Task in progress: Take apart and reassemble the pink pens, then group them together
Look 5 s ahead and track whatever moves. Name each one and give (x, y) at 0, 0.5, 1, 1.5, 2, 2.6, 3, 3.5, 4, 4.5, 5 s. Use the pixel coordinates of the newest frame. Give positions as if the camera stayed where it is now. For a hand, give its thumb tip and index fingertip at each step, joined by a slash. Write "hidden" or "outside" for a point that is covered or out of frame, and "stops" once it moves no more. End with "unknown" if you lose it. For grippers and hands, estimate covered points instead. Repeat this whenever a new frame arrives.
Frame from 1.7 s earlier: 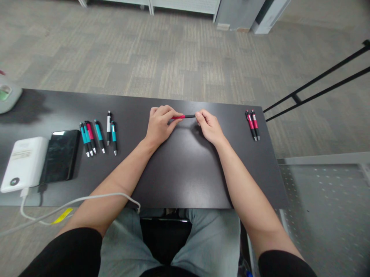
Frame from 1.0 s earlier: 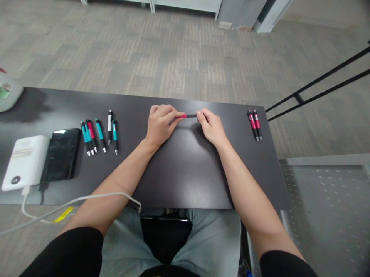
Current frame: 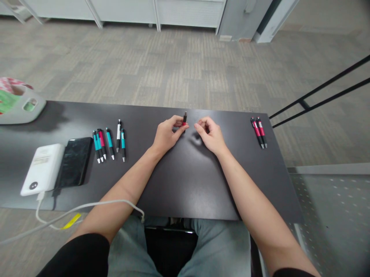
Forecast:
pink pen with black grip: (184, 122) (181, 122) (199, 122) (216, 109) (257, 126) (260, 128) (261, 129) stops
left hand: (191, 126)/(185, 124) (187, 120)/(181, 118) (193, 130)/(188, 124) (188, 124)/(183, 119) (185, 122)/(186, 124) (184, 122)/(188, 128) (188, 122)/(190, 129) (191, 128)/(190, 131) unknown
right hand: (190, 125)/(197, 128) (190, 125)/(194, 128) (188, 127)/(191, 126) (208, 113)/(205, 113) (255, 125)/(257, 126) (253, 134)/(252, 134) (251, 134)/(255, 135) (260, 124)/(261, 127) (144, 129)/(144, 123) (124, 136)/(124, 129) (127, 133)/(125, 127)

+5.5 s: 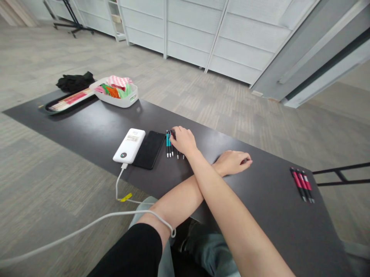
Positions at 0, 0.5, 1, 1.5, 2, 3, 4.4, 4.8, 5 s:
pink pen barrel: (172, 143) (174, 140) (275, 134) (251, 154) (253, 159) (254, 159) stops
left hand: (250, 161)/(251, 163) (249, 162)/(251, 163) (244, 152)/(245, 153) (240, 141)/(235, 143) (244, 143)/(239, 145) (236, 140)/(238, 141) (261, 152)/(250, 150) stops
right hand: (172, 134)/(171, 131) (171, 135)/(170, 131) (279, 137)/(286, 143) (250, 155)/(252, 155) (242, 156)/(237, 157) (246, 153)/(241, 154) (248, 155)/(238, 154) (250, 155)/(241, 155) (252, 154)/(243, 159)

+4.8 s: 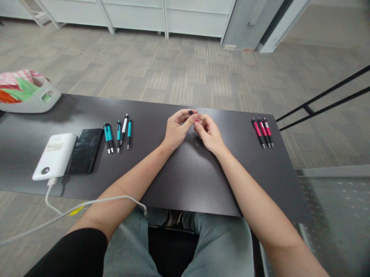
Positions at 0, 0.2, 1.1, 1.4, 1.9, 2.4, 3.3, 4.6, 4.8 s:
pink pen barrel: (198, 119) (197, 120) (198, 121) (200, 125) (201, 125) (202, 125) (209, 121) (206, 122) (206, 121)
black pen grip section: hidden hidden hidden hidden (187, 113) (178, 106) (190, 122) stops
white ink refill: hidden hidden hidden hidden hidden (192, 118) (206, 112) (202, 115) (202, 115)
small metal spring: hidden hidden hidden hidden hidden (189, 115) (203, 107) (199, 110) (199, 111)
left hand: (200, 116)/(196, 113) (200, 116)/(195, 116) (201, 117)/(193, 119) (201, 116)/(192, 119) (198, 113)/(189, 116) (180, 100)/(179, 105) (190, 129)/(193, 114) (193, 129)/(193, 117) (194, 125)/(192, 112)
right hand: (192, 120)/(193, 123) (194, 118)/(195, 126) (191, 122)/(193, 126) (188, 124)/(194, 123) (190, 123)/(195, 120) (191, 121)/(196, 124) (205, 112)/(205, 117) (200, 115)/(203, 119) (199, 114)/(203, 120)

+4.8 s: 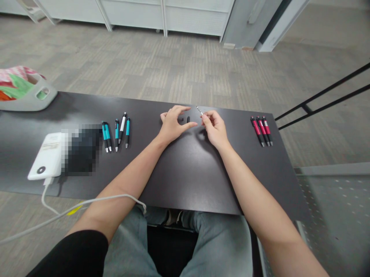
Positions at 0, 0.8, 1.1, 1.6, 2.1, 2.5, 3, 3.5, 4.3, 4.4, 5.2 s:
pink pen barrel: (205, 119) (212, 117) (210, 117) (209, 118) (204, 121) (209, 117) (215, 116) (221, 109) (214, 121) stops
white ink refill: (201, 113) (208, 109) (207, 109) (206, 110) (197, 115) (191, 116) (195, 134) (199, 130) (198, 125) stops
small metal spring: (198, 109) (192, 114) (195, 121) stops
left hand: (193, 124)/(192, 110) (192, 115)/(192, 116) (194, 123)/(197, 122) (193, 125)/(197, 119) (197, 110)/(193, 114) (191, 107)/(187, 106) (195, 129)/(200, 129) (199, 130)/(204, 131) (191, 117)/(195, 116) (191, 117)/(194, 117) (188, 117)/(192, 115)
right hand: (199, 113)/(202, 119) (205, 109)/(207, 115) (203, 109)/(206, 115) (203, 109)/(206, 116) (194, 117)/(197, 121) (203, 109)/(204, 116) (214, 106)/(209, 110) (215, 105)/(215, 102) (207, 125)/(211, 113) (208, 125)/(211, 112) (211, 123)/(213, 120)

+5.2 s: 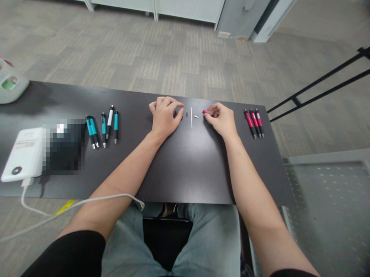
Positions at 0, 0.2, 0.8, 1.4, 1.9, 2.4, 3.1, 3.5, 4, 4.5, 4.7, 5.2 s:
pink pen barrel: (209, 112) (206, 111) (200, 118) (200, 120) (200, 120) (202, 116) (217, 100) (212, 102) (195, 111) (192, 114) (192, 114) (178, 106)
small white click piece: (196, 116) (196, 116) (196, 116) (196, 116) (196, 116) (196, 116) (197, 117) (190, 109) (175, 100) (184, 109) hidden hidden
left hand: (181, 109)/(185, 108) (182, 108)/(184, 108) (170, 98)/(169, 102) (161, 86)/(164, 102) (162, 86)/(163, 103) (164, 90)/(165, 103) (196, 118)/(196, 117) (192, 110)/(189, 112) (177, 99)/(176, 102) (189, 109)/(181, 110) (190, 111)/(183, 113) (180, 98)/(174, 99)
right hand: (204, 116)/(207, 112) (201, 114)/(204, 112) (199, 117)/(199, 113) (222, 95)/(220, 98) (203, 111)/(204, 108) (199, 120)/(202, 116) (217, 95)/(215, 101) (209, 100)/(210, 103) (192, 114)/(194, 114) (189, 117)/(191, 116) (188, 118)/(190, 117) (188, 121)/(189, 116)

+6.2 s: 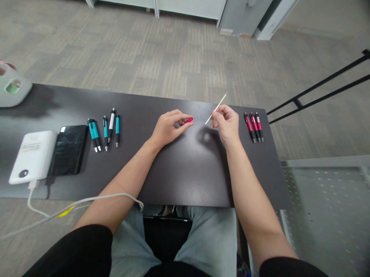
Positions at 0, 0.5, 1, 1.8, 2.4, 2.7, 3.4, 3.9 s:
white ink refill: (216, 109) (203, 114) (198, 116) stops
left hand: (191, 124)/(192, 121) (195, 126)/(194, 124) (195, 124)/(194, 123) (196, 122)/(195, 122) stops
right hand: (208, 109)/(215, 114) (190, 120)/(198, 119) (191, 113)/(198, 117) (190, 110)/(198, 117) (189, 109)/(193, 112) (190, 108)/(193, 111) (194, 110)/(194, 109) (194, 111)/(192, 108)

